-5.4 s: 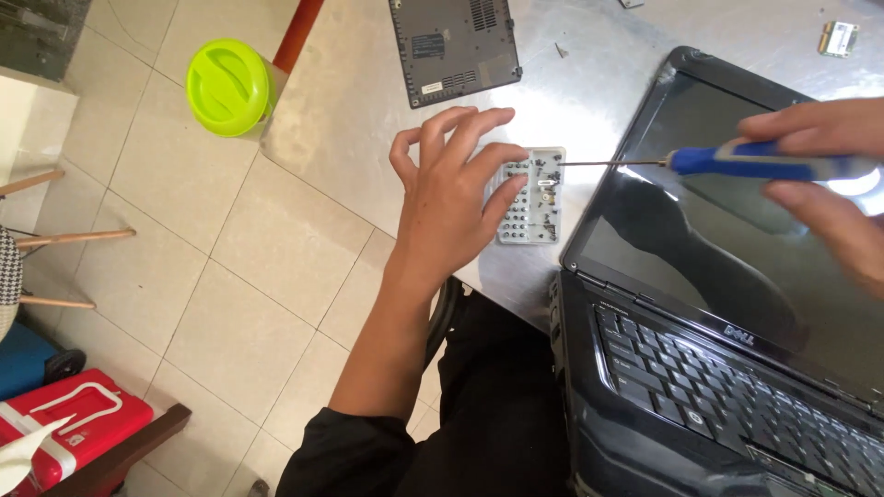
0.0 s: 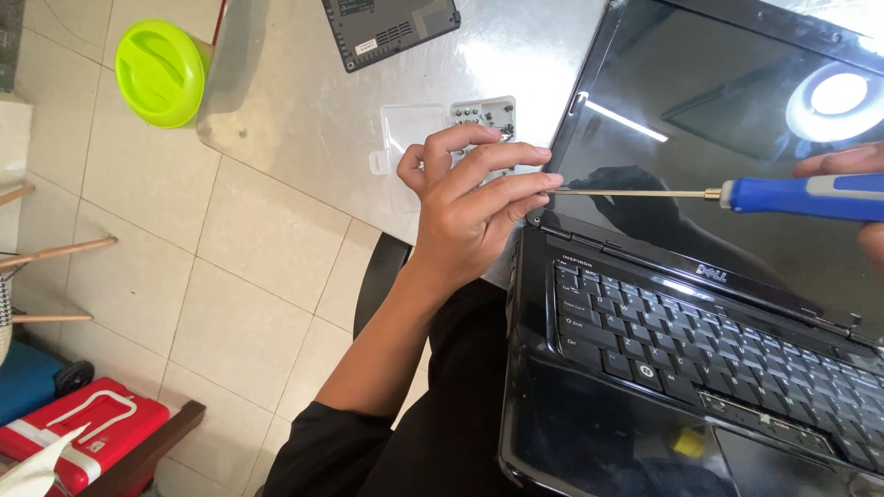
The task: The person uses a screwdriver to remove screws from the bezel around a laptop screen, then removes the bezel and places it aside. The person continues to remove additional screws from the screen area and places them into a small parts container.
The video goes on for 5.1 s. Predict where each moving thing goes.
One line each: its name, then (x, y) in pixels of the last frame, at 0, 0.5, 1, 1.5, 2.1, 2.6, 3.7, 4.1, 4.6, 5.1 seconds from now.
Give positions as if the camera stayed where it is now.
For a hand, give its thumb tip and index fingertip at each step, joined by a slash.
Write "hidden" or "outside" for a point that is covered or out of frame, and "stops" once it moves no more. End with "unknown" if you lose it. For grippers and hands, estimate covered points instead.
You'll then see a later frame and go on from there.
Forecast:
blue and grey screwdriver: (767, 195) (758, 190) (728, 211) (685, 232) (564, 244) (576, 224) (553, 254) (557, 240) (549, 249) (560, 238)
left hand: (544, 185)/(555, 180) (547, 189)/(556, 177) (486, 245)/(489, 239) (511, 245)/(518, 217) (505, 238)/(519, 220) (516, 244)/(517, 222) stops
right hand: (815, 219)/(792, 148) (830, 225)/(805, 154) (781, 238)/(769, 182) (735, 276)/(733, 224) (579, 288)/(555, 258) (607, 256)/(609, 224) (582, 271)/(585, 252) (572, 270)/(585, 242) (575, 272)/(578, 254) (588, 251)/(580, 227)

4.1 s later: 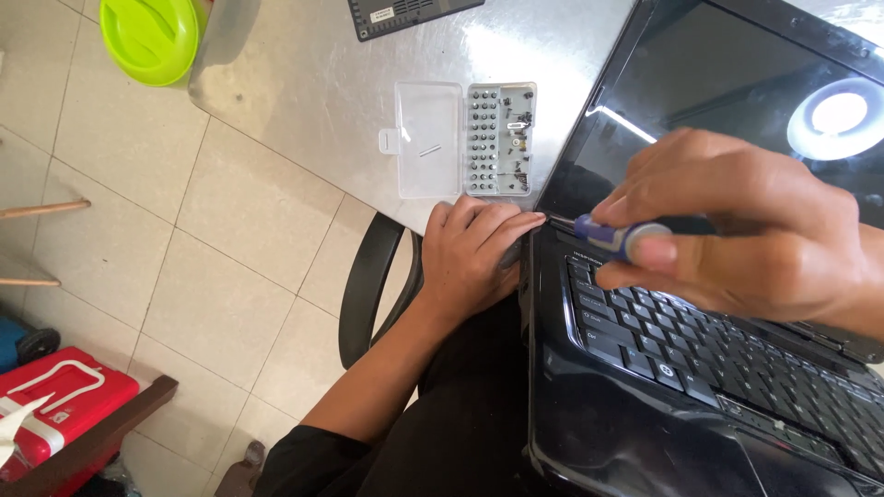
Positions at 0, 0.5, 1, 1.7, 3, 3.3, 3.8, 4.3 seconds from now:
blue and grey screwdriver: (608, 236) (602, 245) (609, 234) (613, 239) (644, 122) (615, 116) (589, 150) (747, 114)
left hand: (534, 233)/(540, 213) (533, 235)/(540, 214) (532, 237)/(539, 209) (534, 246)/(541, 219) (527, 265)/(536, 215) (522, 265)/(533, 217) (518, 261)/(523, 226) (537, 195)/(517, 162)
right hand: (619, 269)/(643, 240) (627, 272)/(638, 253) (634, 251)/(640, 224) (626, 248)/(607, 207) (642, 158)/(632, 86) (618, 147)/(676, 64) (591, 183)/(627, 131) (820, 112)/(797, 30)

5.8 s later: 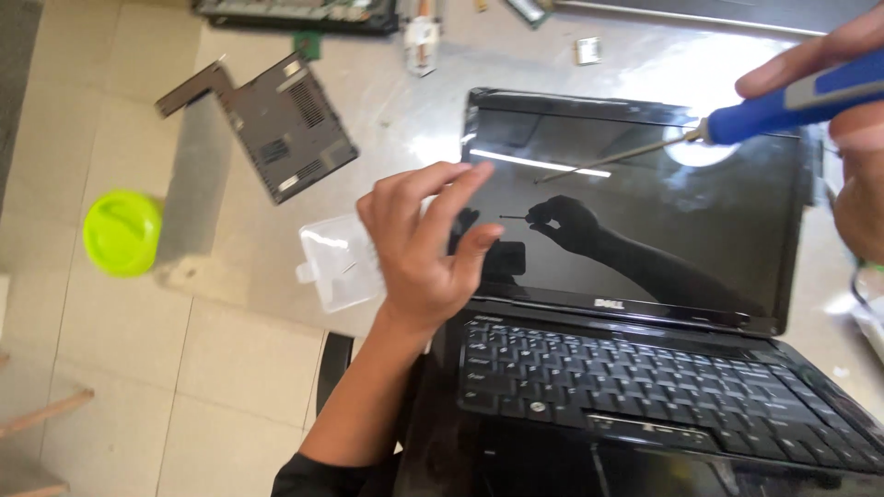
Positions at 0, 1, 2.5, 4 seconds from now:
blue and grey screwdriver: (746, 120) outside outside outside
tiny dark screw: (536, 182) outside outside outside
left hand: (496, 229)/(484, 170) (449, 222)/(452, 188) (672, 156)/(679, 110) (672, 153)/(679, 110)
right hand: (848, 124)/(820, 38) outside outside outside

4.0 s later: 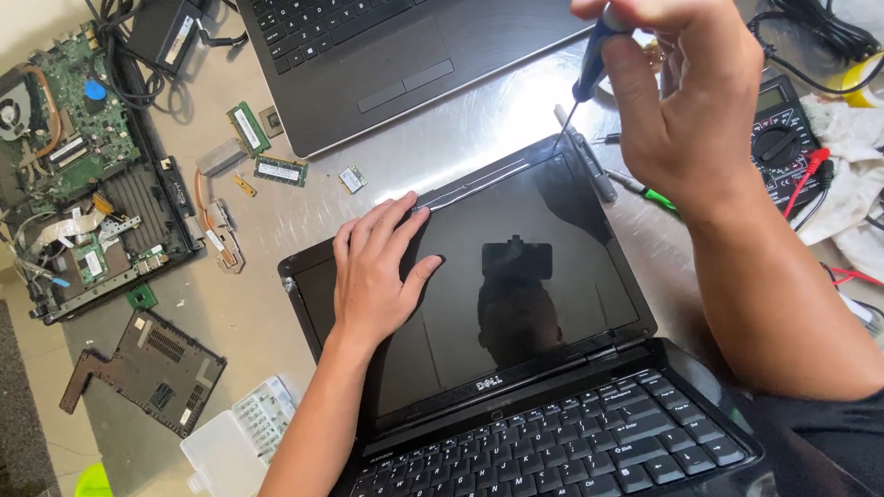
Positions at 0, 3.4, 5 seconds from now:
blue and grey screwdriver: (591, 72) hidden (592, 149)
left hand: (438, 254)/(426, 211) (247, 410)/(248, 421) (349, 376)/(312, 365)

